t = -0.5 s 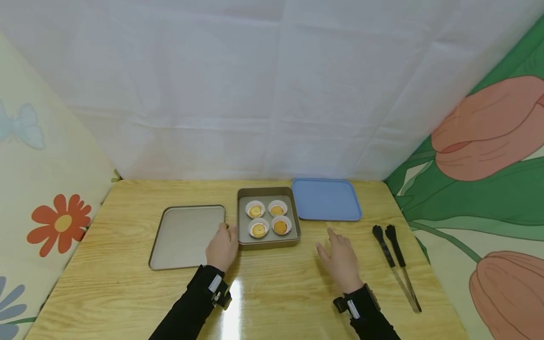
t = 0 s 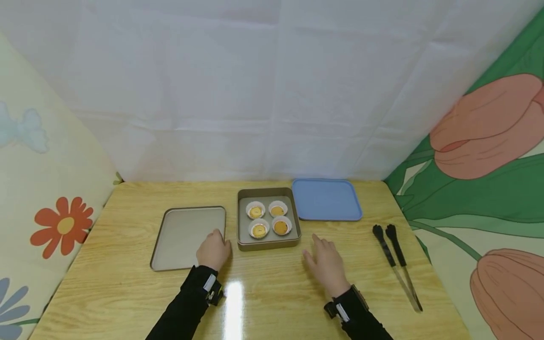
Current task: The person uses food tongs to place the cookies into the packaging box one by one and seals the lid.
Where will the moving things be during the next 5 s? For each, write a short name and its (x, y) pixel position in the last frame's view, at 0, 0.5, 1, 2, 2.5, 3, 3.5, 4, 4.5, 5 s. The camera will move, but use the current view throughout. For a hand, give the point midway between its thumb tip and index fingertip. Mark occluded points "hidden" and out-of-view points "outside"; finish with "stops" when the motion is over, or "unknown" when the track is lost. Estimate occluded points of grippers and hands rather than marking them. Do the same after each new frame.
square metal box lid: (189, 238) (188, 238) (191, 230) (258, 186) (279, 194) (280, 196) (274, 194) (268, 198) (269, 207) (268, 211)
left hand: (215, 243) (215, 244) (209, 237) (246, 214) (262, 223) (251, 214) (231, 194) (225, 196) (227, 206) (228, 210)
right hand: (302, 245) (299, 248) (299, 246) (278, 210) (279, 199) (286, 202) (297, 192) (291, 194) (287, 205) (285, 209)

